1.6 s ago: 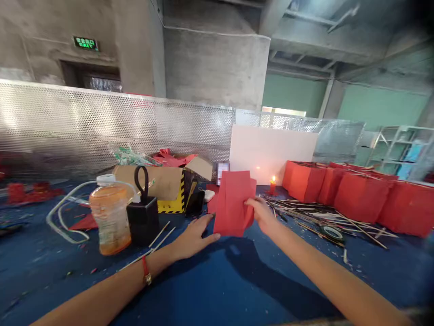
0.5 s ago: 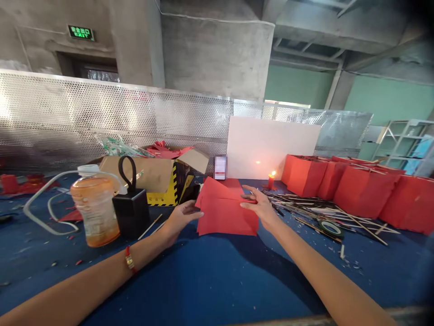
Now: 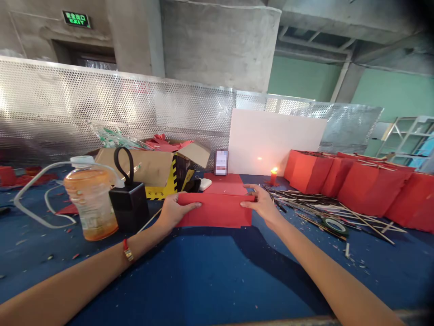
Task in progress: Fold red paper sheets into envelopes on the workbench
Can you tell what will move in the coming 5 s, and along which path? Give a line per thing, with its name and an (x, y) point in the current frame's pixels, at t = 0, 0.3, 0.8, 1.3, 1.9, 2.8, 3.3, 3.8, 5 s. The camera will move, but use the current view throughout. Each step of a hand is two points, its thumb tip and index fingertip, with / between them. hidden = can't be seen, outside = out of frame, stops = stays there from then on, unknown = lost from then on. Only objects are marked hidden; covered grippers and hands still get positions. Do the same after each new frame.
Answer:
stack of folded red paper: (216, 210) (220, 200) (218, 201) (215, 204) (220, 204) (221, 209) (215, 211) (216, 209) (305, 206)
left hand: (202, 203)/(195, 200) (204, 205)/(201, 200) (200, 203)/(201, 197) (201, 199)/(200, 192) (203, 202)/(203, 204) (198, 195)/(201, 198) (206, 206)/(206, 198) (206, 205)/(207, 203) (204, 197)/(206, 208)
right hand: (240, 203)/(242, 188) (245, 193)/(245, 194) (245, 196)/(245, 194) (239, 197)/(237, 194) (248, 192)/(248, 193) (243, 198)/(245, 196) (236, 204)/(237, 191) (235, 203)/(232, 200) (320, 201)/(326, 201)

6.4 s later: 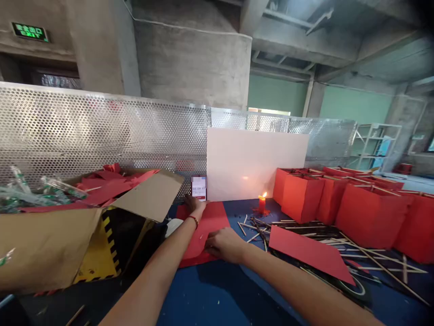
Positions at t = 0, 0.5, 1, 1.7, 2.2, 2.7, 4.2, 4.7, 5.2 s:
stack of flat red sheets: (205, 232) (204, 241) outside hidden outside outside hidden hidden hidden
left hand: (207, 201)/(190, 192) (205, 201)/(192, 194) (220, 212)/(214, 205) outside outside outside outside outside outside/(139, 302)
right hand: (207, 252)/(207, 250) (208, 277)/(208, 282) outside outside outside outside unknown

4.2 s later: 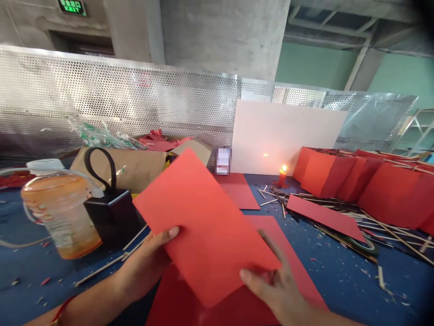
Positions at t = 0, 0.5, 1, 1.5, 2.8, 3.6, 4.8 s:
creased red paper sheet: (203, 226) (205, 255) (221, 256) (214, 227) (227, 206) (230, 207) (226, 207)
left hand: (180, 228)/(184, 224) (184, 232)/(196, 233) (203, 238)/(194, 213) (199, 257)/(206, 242) (220, 214)/(222, 201) (224, 218)/(226, 201) (222, 209)/(224, 205)

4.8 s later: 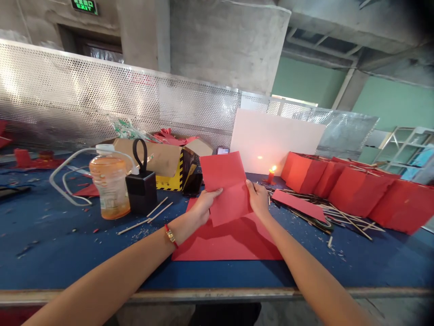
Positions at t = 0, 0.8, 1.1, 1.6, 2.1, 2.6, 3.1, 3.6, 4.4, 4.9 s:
creased red paper sheet: (226, 187) (233, 201) (234, 203) (237, 206) (235, 202) (233, 199) (221, 187) (241, 159) (229, 201) (228, 190)
left hand: (223, 188)/(224, 186) (231, 198)/(230, 196) (236, 200)/(234, 199) (236, 202)/(229, 198) (232, 200)/(229, 196) (230, 197)/(227, 194) (220, 187)/(218, 186) (217, 183)/(211, 169) (228, 194)/(230, 197) (217, 179)/(219, 182)
right hand: (248, 181)/(252, 195) (248, 179)/(250, 186) (259, 177)/(260, 187) (266, 175)/(264, 183) (260, 175)/(254, 184) (252, 180)/(250, 186) (240, 189)/(243, 197) (262, 177)/(257, 176) (233, 194)/(232, 196) (263, 178)/(262, 180)

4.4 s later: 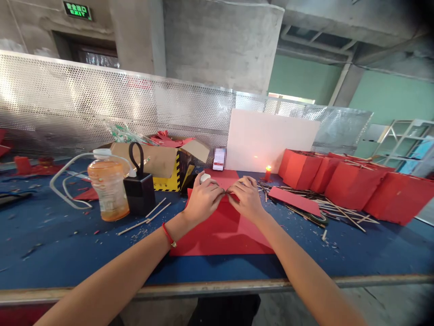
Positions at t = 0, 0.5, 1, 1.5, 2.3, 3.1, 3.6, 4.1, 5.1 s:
creased red paper sheet: (224, 199) (222, 188) (253, 224) (232, 213) (219, 207) (235, 206) (232, 207) (228, 221) (218, 197)
left hand: (222, 192)/(225, 195) (212, 178)/(214, 181) (231, 191)/(231, 193) (218, 174)/(227, 183) (215, 182)/(213, 181) (222, 194)/(221, 192) (205, 171)/(216, 182) (227, 198)/(221, 199) (204, 175)/(201, 177)
right hand: (228, 192)/(227, 194) (258, 176)/(257, 178) (236, 190)/(231, 192) (238, 182)/(239, 187) (241, 191)/(242, 194) unknown

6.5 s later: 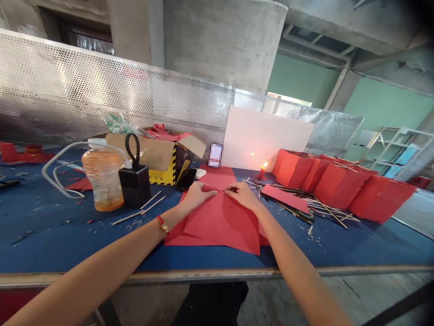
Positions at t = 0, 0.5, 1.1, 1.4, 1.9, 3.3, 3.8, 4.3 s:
creased red paper sheet: (222, 218) (217, 192) (216, 187) (229, 194) (221, 183) (212, 223) stops
left hand: (220, 193)/(215, 192) (206, 176)/(204, 175) (197, 177)/(194, 166) (226, 201)/(221, 177) (200, 172)/(197, 169) (211, 190)/(207, 184) (207, 202)/(205, 198) (205, 203)/(204, 204)
right hand: (227, 190)/(226, 194) (242, 187)/(241, 189) (235, 184)/(236, 184) (231, 181)/(238, 187) (249, 173)/(252, 170) (240, 202)/(243, 199) (238, 197)/(241, 199) unknown

